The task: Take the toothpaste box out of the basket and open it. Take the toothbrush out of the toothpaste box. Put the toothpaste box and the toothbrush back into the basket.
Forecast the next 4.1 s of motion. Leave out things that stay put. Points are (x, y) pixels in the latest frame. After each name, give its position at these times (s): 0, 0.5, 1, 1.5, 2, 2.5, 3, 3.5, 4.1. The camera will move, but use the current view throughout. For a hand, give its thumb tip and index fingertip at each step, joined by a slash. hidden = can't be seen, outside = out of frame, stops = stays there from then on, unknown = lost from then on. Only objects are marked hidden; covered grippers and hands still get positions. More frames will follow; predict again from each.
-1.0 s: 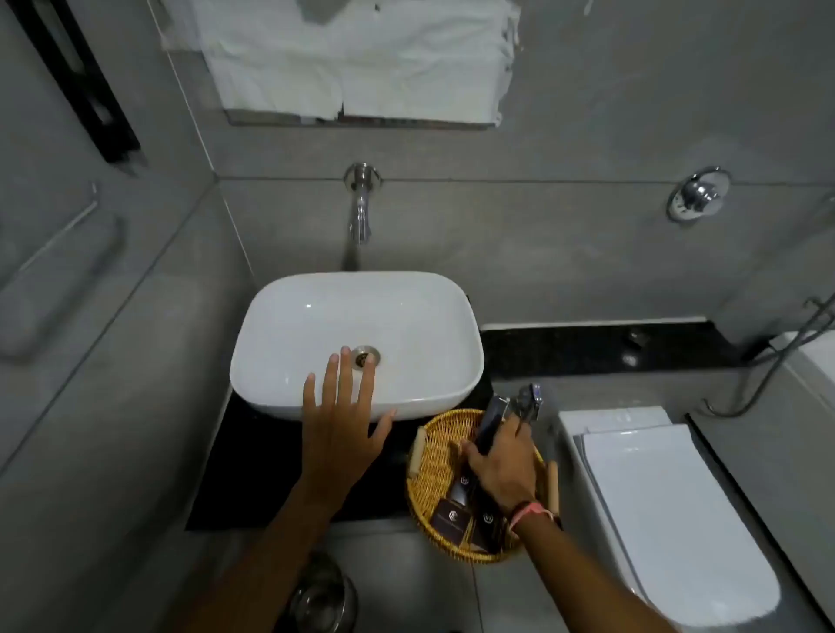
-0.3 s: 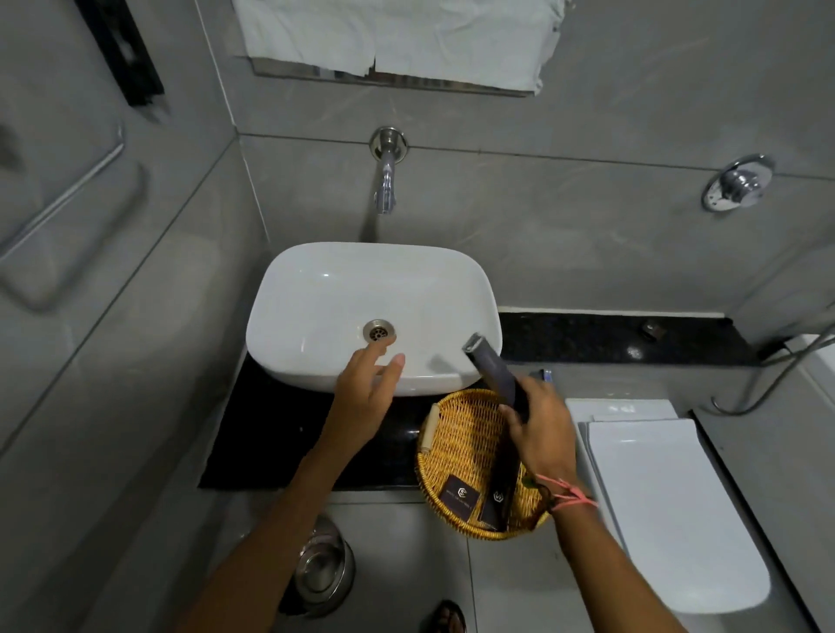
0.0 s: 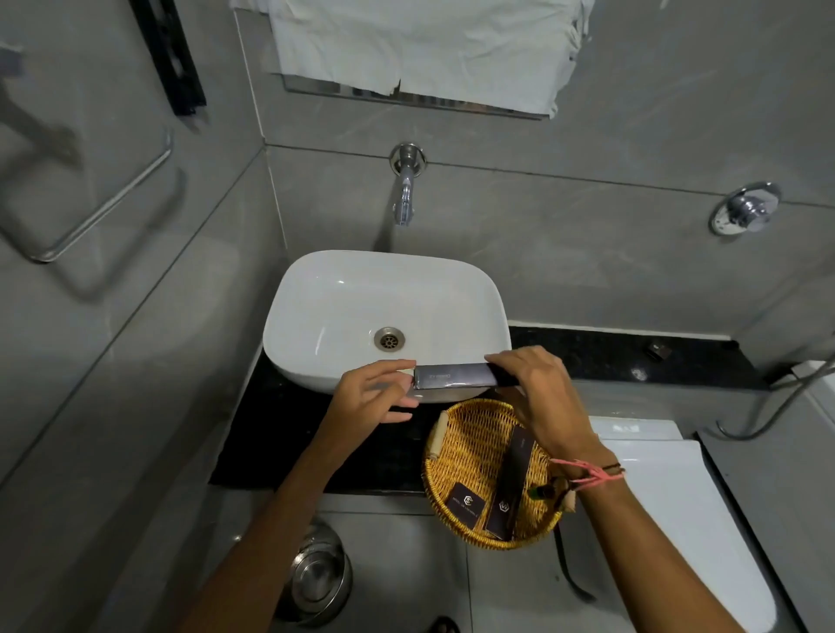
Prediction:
long dark toothpaste box: (461, 377) (431, 376) (418, 366) (401, 361) (346, 358) (355, 628) (310, 588) (303, 584) (303, 584)
white toothbrush: hidden hidden hidden (358, 424) (284, 478) outside outside outside (364, 549)
small blue and white toothpaste tube: hidden hidden hidden (362, 410) (260, 514) outside outside outside (232, 559)
left hand: (403, 380)/(412, 360) (385, 398)/(388, 379) (366, 388)/(382, 375) (355, 392)/(369, 386) (262, 512)/(264, 504) outside outside outside (254, 560)/(250, 542)
right hand: (498, 390)/(487, 356) (473, 371)/(453, 345) (475, 348)/(439, 328) (461, 332)/(418, 323) (387, 406)/(374, 358) outside/(358, 631) (329, 592)/(331, 580) outside/(307, 615) (402, 571)/(397, 595)

